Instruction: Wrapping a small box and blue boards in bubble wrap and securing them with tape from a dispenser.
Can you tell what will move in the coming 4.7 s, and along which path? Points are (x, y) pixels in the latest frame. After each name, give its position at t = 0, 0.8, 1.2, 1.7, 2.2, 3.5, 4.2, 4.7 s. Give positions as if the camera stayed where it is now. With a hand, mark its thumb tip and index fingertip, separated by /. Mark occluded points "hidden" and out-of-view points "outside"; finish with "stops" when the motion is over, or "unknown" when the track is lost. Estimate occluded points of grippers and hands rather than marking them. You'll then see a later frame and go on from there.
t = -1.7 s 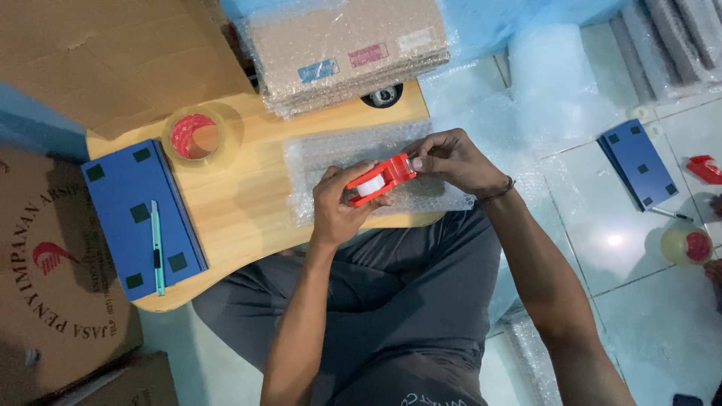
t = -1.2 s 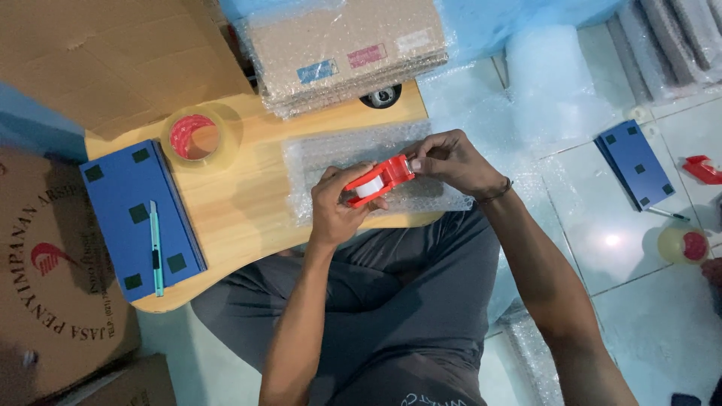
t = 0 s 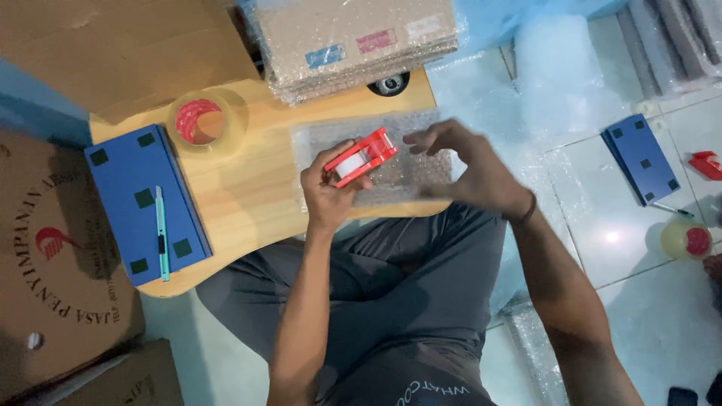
red tape dispenser: (360, 158) (263, 171) (280, 200) (266, 197) (255, 192) stops
left hand: (382, 183)/(354, 145) (294, 186)/(244, 162) (253, 193)/(260, 201) (282, 218)/(262, 200) (264, 206)/(244, 196) (368, 139)/(365, 145) (377, 169)/(369, 168) (376, 158)/(368, 159)
right hand: (415, 189)/(425, 143) (394, 186)/(408, 132) (399, 186)/(409, 132) (396, 186)/(414, 130) (394, 183)/(416, 130) (395, 187)/(405, 132) (393, 176)/(393, 148) (392, 180)/(393, 148)

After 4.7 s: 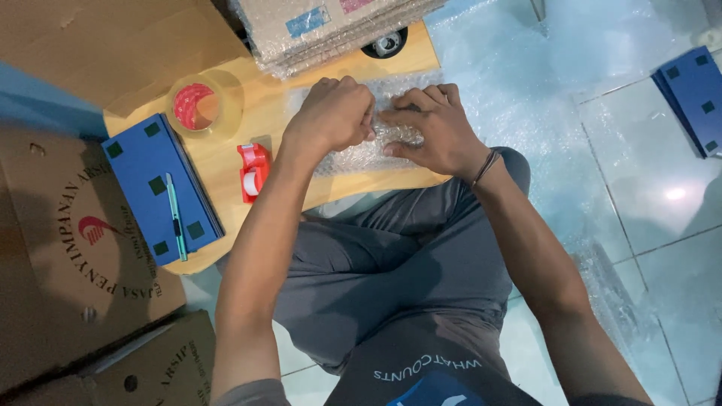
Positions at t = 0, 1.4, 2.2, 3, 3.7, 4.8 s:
left hand: (366, 130)/(357, 132) (368, 128)/(355, 117) (368, 140)/(363, 129) (372, 154)/(374, 136) (379, 175)/(367, 123) (343, 135)/(302, 114)
right hand: (381, 154)/(383, 119) (369, 152)/(389, 122) (369, 158)/(389, 120) (373, 158)/(385, 121) (394, 151)/(394, 119) (480, 93)/(471, 129)

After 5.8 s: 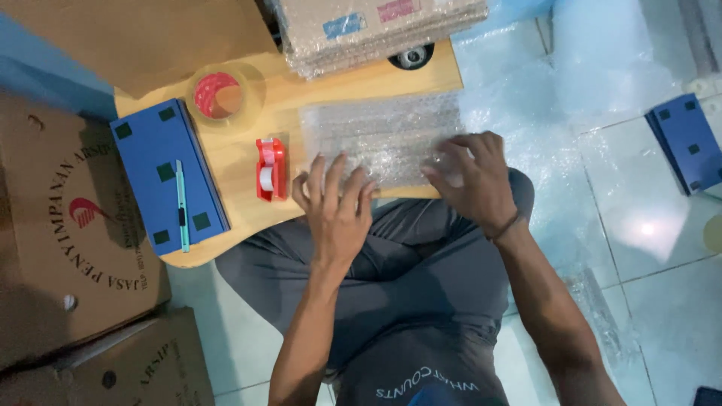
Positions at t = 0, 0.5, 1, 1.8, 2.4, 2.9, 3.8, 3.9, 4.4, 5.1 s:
red tape dispenser: (271, 169) (271, 169) (278, 175) (378, 256) (395, 262) (396, 259) (397, 259) stops
left hand: (375, 180)/(364, 172) (370, 200)/(366, 192) (292, 191)/(263, 174) (368, 271)/(385, 251) (378, 276)/(399, 252) (380, 273)/(397, 249) (390, 273)/(393, 251) stops
right hand: (428, 168)/(439, 145) (432, 168)/(436, 148) (385, 205)/(385, 179) (396, 260)/(396, 251) (412, 269)/(416, 269) (428, 259)/(434, 268) (429, 260)/(441, 265) (431, 260)/(441, 264) stops

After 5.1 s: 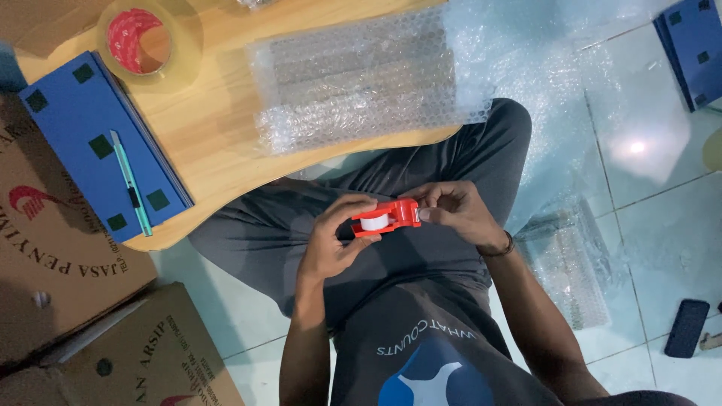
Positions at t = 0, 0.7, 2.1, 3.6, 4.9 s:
red tape dispenser: (386, 218) (387, 218) (388, 221) (236, 166) (219, 151)
left hand: (379, 232)/(377, 203) (383, 232)/(377, 202) (382, 238)/(375, 206) (263, 183)/(213, 160) (347, 190)/(352, 206)
right hand: (423, 214)/(434, 214) (424, 212)/(431, 213) (424, 212)/(431, 214) (428, 214)/(429, 205) (367, 219)/(363, 211)

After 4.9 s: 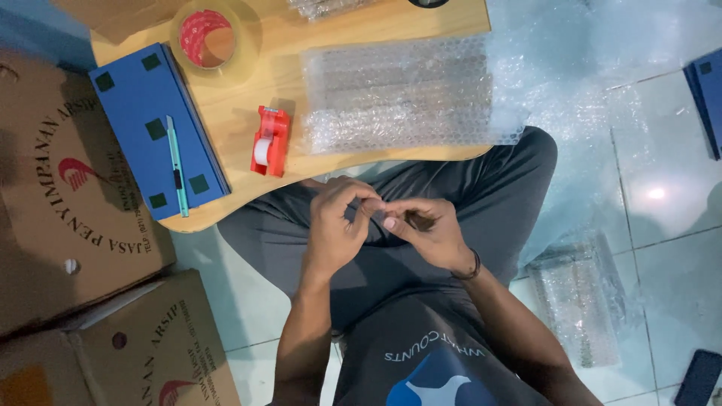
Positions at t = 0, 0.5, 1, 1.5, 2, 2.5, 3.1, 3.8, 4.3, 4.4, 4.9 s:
red tape dispenser: (270, 141) (270, 141) (270, 141) (270, 141) (270, 141) (270, 141) (270, 141) (270, 141) (276, 141) (274, 140) (329, 195)
left hand: (377, 186)/(380, 201) (343, 159)/(342, 154) (347, 119)/(355, 109) (352, 113)/(354, 99) (350, 109)/(350, 100) (349, 111)/(351, 102) (353, 129)/(359, 104) (352, 136)/(360, 105) (309, 166)/(261, 121) (301, 161)/(262, 124) (331, 212)/(315, 179)
right hand: (389, 221)/(385, 213) (379, 145)/(389, 129) (367, 116)/(376, 80) (360, 111)/(379, 82) (360, 116)/(379, 84) (359, 116)/(380, 84) (357, 123)/(375, 81) (356, 124)/(377, 83) (355, 134)/(376, 89) (358, 133)/(373, 86) (372, 195)/(374, 158)

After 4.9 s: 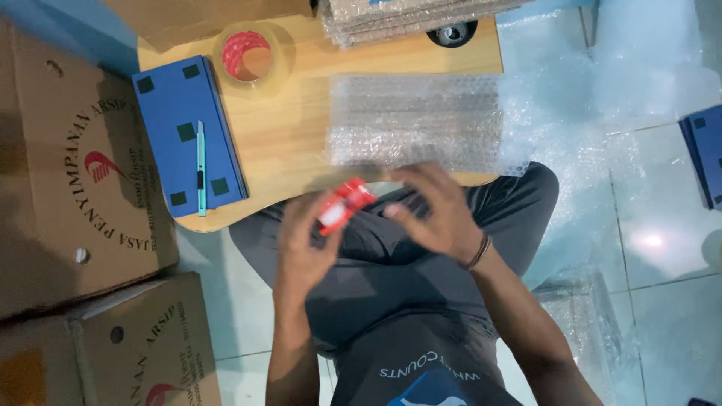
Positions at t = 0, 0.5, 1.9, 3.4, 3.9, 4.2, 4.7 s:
red tape dispenser: (344, 205) (397, 236) (412, 238) (336, 208) (286, 156) (300, 154) (300, 154)
left hand: (341, 224)/(331, 191) (378, 249)/(407, 228) (392, 252)/(408, 239) (331, 233)/(312, 203) (286, 168)/(255, 151) (306, 168)/(251, 148) (457, 210)/(458, 210)
right hand: (383, 209)/(387, 175) (405, 242)/(403, 232) (438, 245)/(444, 249) (469, 238)/(464, 250) (451, 241)/(448, 234) (452, 240)/(449, 226) (448, 234)/(447, 227)

